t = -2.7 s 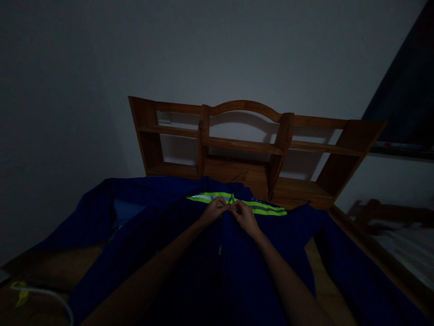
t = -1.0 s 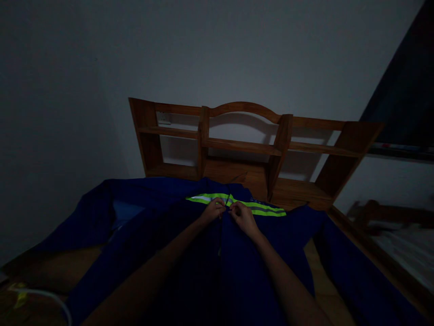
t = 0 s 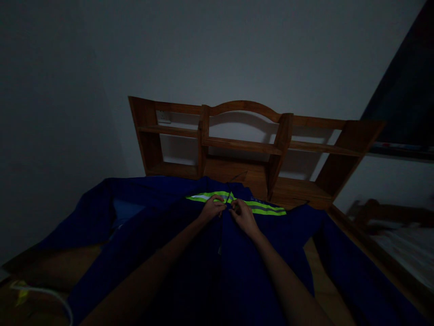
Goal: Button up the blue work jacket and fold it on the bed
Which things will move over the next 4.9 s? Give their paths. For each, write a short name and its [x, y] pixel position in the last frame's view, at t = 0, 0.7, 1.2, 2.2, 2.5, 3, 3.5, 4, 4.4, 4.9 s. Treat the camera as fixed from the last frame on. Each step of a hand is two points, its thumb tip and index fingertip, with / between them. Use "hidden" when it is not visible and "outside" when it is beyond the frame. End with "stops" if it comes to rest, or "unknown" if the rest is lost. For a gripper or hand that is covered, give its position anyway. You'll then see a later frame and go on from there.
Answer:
blue work jacket with reflective stripes: [222, 248] [222, 248] [223, 248] [222, 249] [223, 246] [235, 233] [233, 241] stops
left hand: [229, 206]/[223, 201] [229, 208]/[223, 201] [229, 205]/[227, 201] [228, 206]/[227, 205] [228, 205]/[226, 209] [233, 197]/[234, 196] [232, 222]/[231, 218] [234, 226]/[231, 221] [234, 223]/[231, 221] [235, 219]/[232, 218]
right hand: [233, 210]/[232, 206] [233, 210]/[232, 206] [233, 211]/[231, 201] [269, 209]/[275, 208] [272, 211]/[273, 208] [263, 193]/[263, 179] [246, 223]/[239, 226] [245, 223]/[237, 223] [245, 224]/[237, 226] [243, 217]/[237, 214]

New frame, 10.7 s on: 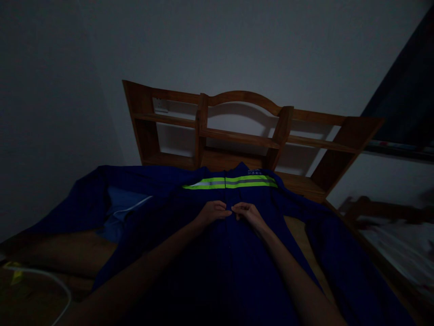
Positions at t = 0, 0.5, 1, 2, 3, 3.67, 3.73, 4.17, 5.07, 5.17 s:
blue work jacket with reflective stripes: [228, 237] [228, 237] [228, 237] [228, 237] [228, 238] [228, 235] [228, 234] [228, 233] [237, 218] [236, 217]
left hand: [233, 213]/[227, 209] [232, 215]/[228, 210] [231, 212]/[228, 210] [229, 209]/[227, 210] [231, 207]/[228, 210] [226, 204]/[225, 209] [224, 204]/[225, 206] [202, 198]/[189, 191] [214, 169]/[204, 155] [219, 179]/[207, 161]
right hand: [234, 208]/[233, 211] [234, 208]/[233, 211] [234, 208]/[233, 211] [236, 208]/[234, 209] [236, 210]/[234, 209] [242, 206]/[244, 202] [249, 204]/[252, 200] [262, 209]/[273, 205] [274, 177]/[283, 167] [265, 187]/[279, 174]

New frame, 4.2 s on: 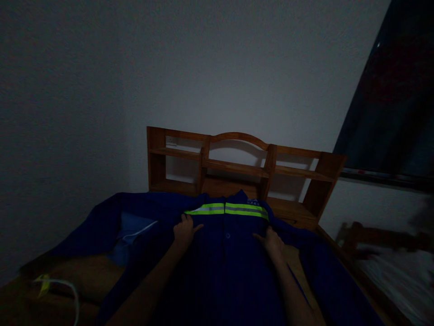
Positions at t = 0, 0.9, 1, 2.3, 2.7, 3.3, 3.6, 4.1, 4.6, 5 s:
blue work jacket with reflective stripes: [226, 258] [233, 241] [233, 240] [227, 255] stops
left hand: [202, 223]/[191, 216] [214, 196]/[206, 183] [218, 204]/[208, 189] [224, 223]/[225, 205] [228, 209]/[235, 198] [223, 220]/[225, 216] [227, 230]/[228, 227] [228, 229]/[227, 229] [229, 231]/[231, 228] [232, 230]/[232, 227]
right hand: [257, 233]/[268, 230] [264, 203]/[271, 194] [258, 212]/[269, 200] [238, 234]/[234, 230] [239, 234]/[233, 232] [240, 234]/[235, 232] [240, 234]/[235, 233] [235, 231]/[232, 227] [235, 229]/[234, 228] [235, 230]/[236, 229]

